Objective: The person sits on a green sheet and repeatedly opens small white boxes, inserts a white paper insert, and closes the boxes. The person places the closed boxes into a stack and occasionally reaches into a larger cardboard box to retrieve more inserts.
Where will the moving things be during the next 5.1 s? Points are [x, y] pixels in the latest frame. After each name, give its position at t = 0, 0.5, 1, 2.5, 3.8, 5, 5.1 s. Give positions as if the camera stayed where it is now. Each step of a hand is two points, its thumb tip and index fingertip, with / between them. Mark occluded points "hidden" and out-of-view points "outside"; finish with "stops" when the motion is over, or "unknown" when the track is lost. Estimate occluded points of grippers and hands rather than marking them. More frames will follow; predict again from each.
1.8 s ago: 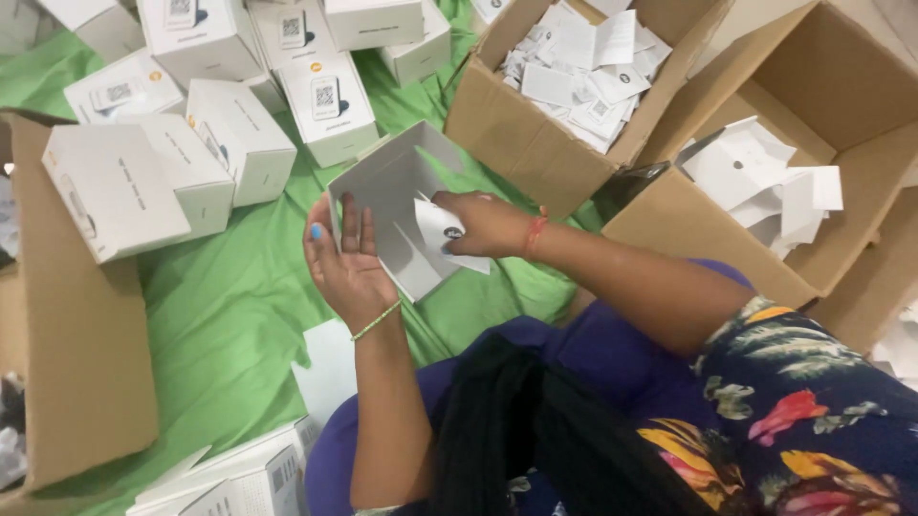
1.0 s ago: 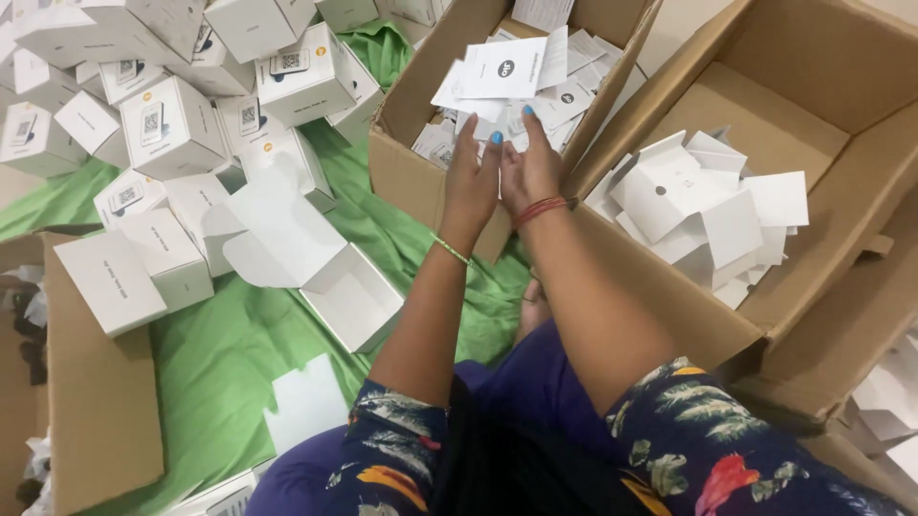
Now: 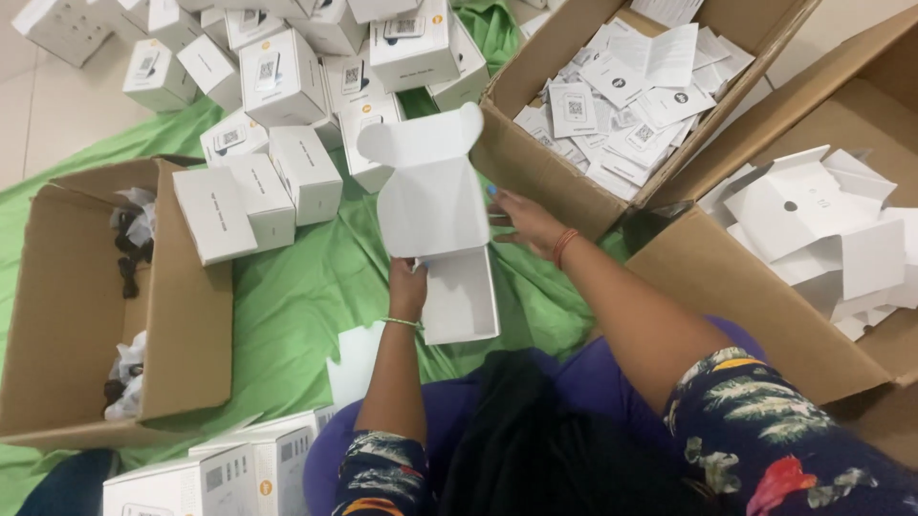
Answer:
small white product box with QR print: [450, 265] [448, 276] [464, 287] [414, 248] [429, 249] [385, 216] [352, 163]
left hand: [426, 268]/[417, 247] [428, 315]/[416, 259] [427, 334]/[434, 315] [380, 259]/[379, 239] [389, 248]/[396, 249] [398, 254]/[360, 210] [376, 219]/[328, 177]
right hand: [493, 198]/[485, 194] [471, 254]/[446, 211] [513, 247]/[455, 260] [454, 234]/[450, 206] [463, 246]/[462, 217] [435, 250]/[402, 196] [410, 209]/[374, 162]

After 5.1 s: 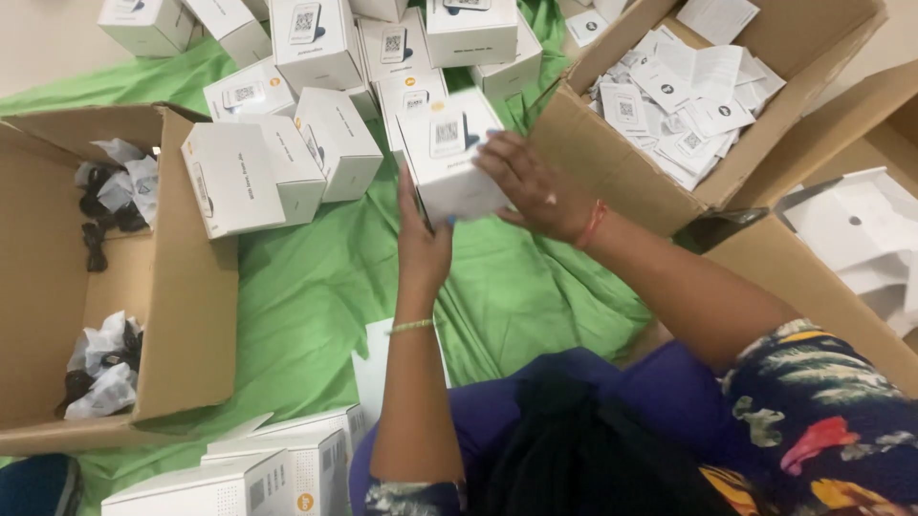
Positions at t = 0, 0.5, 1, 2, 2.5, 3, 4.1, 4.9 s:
small white product box with QR print: [455, 155] [419, 85] stops
small white product box with QR print: [194, 490] [194, 490] [194, 490] [479, 238] [511, 254] [506, 234] [518, 243] [552, 276]
left hand: [448, 220]/[401, 165] [417, 164]/[379, 118] [113, 428]/[33, 454] [473, 278]/[430, 289] [451, 269]/[463, 263] [474, 266]/[454, 255] [466, 266]/[469, 253] [515, 273]/[487, 240]
right hand: [498, 214]/[477, 156] [466, 115]/[419, 84] [338, 371]/[310, 298] [554, 240]/[564, 193] [514, 304]/[519, 236] [524, 281]/[507, 246] [552, 253]/[528, 242] [586, 246]/[558, 230]

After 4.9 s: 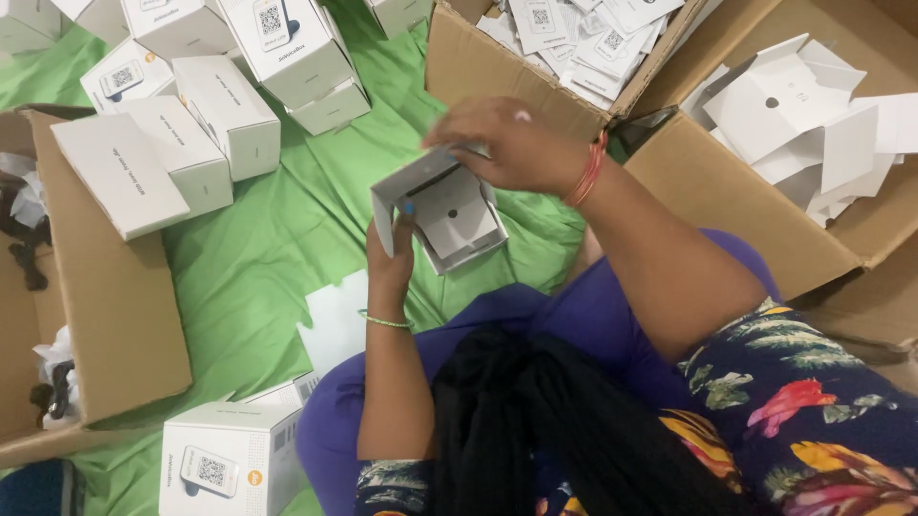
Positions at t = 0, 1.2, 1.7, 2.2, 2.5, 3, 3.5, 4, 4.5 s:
small white product box with QR print: [448, 212] [417, 214] [486, 241] [640, 216] stops
folded white cardboard insert with round hole: [455, 215] [422, 253] [583, 56] [575, 115] [561, 97] outside [778, 79] [821, 79] [821, 79]
small white cardboard insert with curved slot: hidden hidden hidden hidden hidden [578, 114] [591, 128] [663, 114] outside
left hand: [427, 217]/[397, 188] [361, 197]/[366, 191] [413, 292]/[416, 235] [517, 152]/[511, 94] [504, 128]/[515, 89] [548, 120]/[558, 86] [556, 126]/[566, 98] [625, 105]/[637, 84] outside
right hand: [457, 174]/[425, 163] [461, 249]/[414, 219] [621, 145]/[583, 42] [586, 164]/[548, 38] [562, 156]/outside [763, 95]/outside [742, 110]/[825, 41] [749, 104]/outside outside

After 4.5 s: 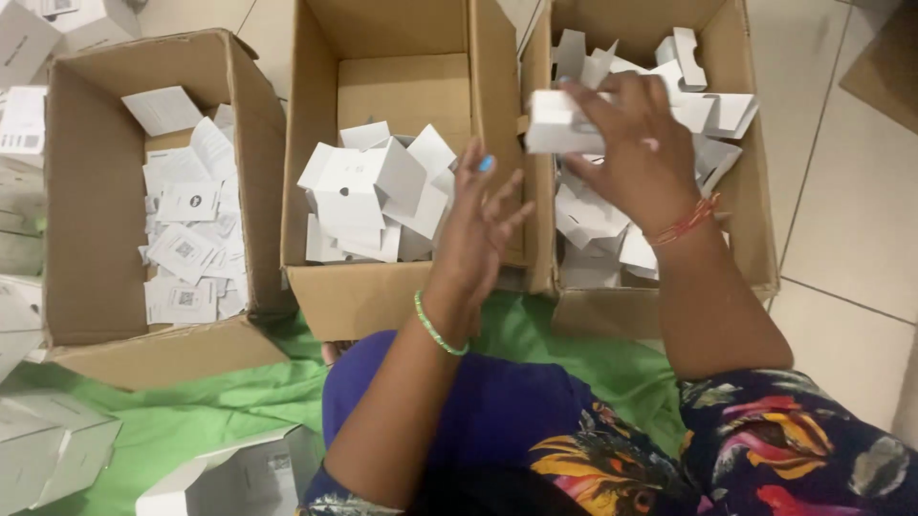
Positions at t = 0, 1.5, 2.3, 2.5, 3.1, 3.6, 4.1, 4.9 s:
small white product box with QR print: [237, 477] [191, 509] [184, 507] [171, 513] outside outside [159, 511] outside
white paper leaflet with round logo: [295, 444] [295, 444] [295, 444] [295, 444] hidden hidden hidden [157, 515]
left hand: [482, 171]/[477, 143] outside outside outside outside outside outside outside
right hand: [566, 164]/[565, 87] [190, 489]/[108, 479] [232, 470]/[242, 444] [260, 487]/[233, 492] [284, 473]/[216, 467] [272, 472]/[217, 471] [258, 470]/[215, 473] outside

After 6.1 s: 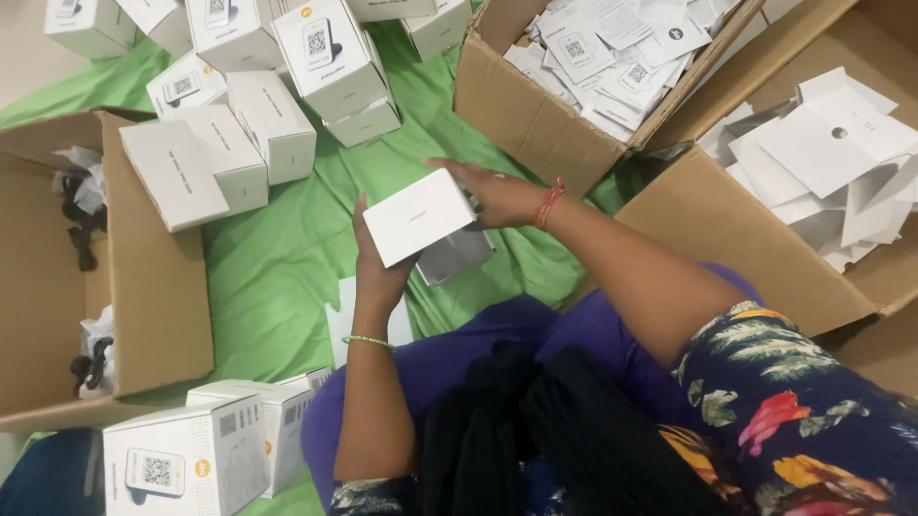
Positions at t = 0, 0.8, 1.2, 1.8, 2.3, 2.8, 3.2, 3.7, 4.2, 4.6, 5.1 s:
small white product box with QR print: [430, 226] [439, 241] [446, 239] [440, 239] [436, 235] [425, 223] [396, 225] [404, 229] [409, 223] stops
left hand: [426, 252]/[356, 199] [428, 309]/[403, 227] [417, 271]/[422, 255] [445, 287]/[416, 260] [431, 268]/[400, 270] [401, 250]/[388, 242] [367, 240]/[334, 209] [368, 241]/[357, 210] [366, 233]/[367, 208] [370, 231]/[374, 209] [375, 231]/[368, 206]
right hand: [469, 234]/[427, 161] [507, 261]/[442, 189] [496, 261]/[444, 195] [485, 272]/[443, 191] [471, 263]/[446, 184] [465, 238]/[442, 189] [441, 193]/[425, 177] [441, 198]/[427, 180] [445, 186]/[439, 177] [451, 187]/[440, 179] [453, 192]/[438, 178]

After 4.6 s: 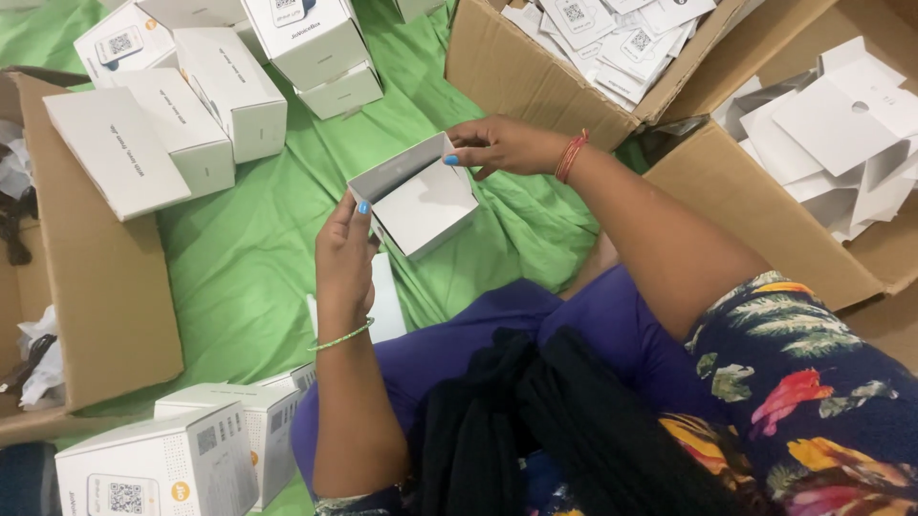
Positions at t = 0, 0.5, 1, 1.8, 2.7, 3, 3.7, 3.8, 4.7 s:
small white product box with QR print: [415, 195] [417, 199] [413, 199] outside [288, 0] stops
small white product box with QR print: hidden hidden hidden hidden outside outside [87, 448] [141, 445] [400, 163]
left hand: [364, 207]/[365, 183] [369, 207]/[359, 180] [375, 239]/[369, 198] [275, 42]/outside [176, 349]/[102, 345] outside [193, 402]/[101, 359] [233, 307]/[190, 241] [409, 188]/[374, 176]
right hand: [451, 158]/[436, 151] [453, 164]/[435, 149] [463, 194]/[435, 162] [353, 19]/outside [268, 316]/[251, 275] [178, 381]/[189, 367] [269, 255]/[261, 216] [353, 186]/[340, 100] [454, 175]/[459, 169]

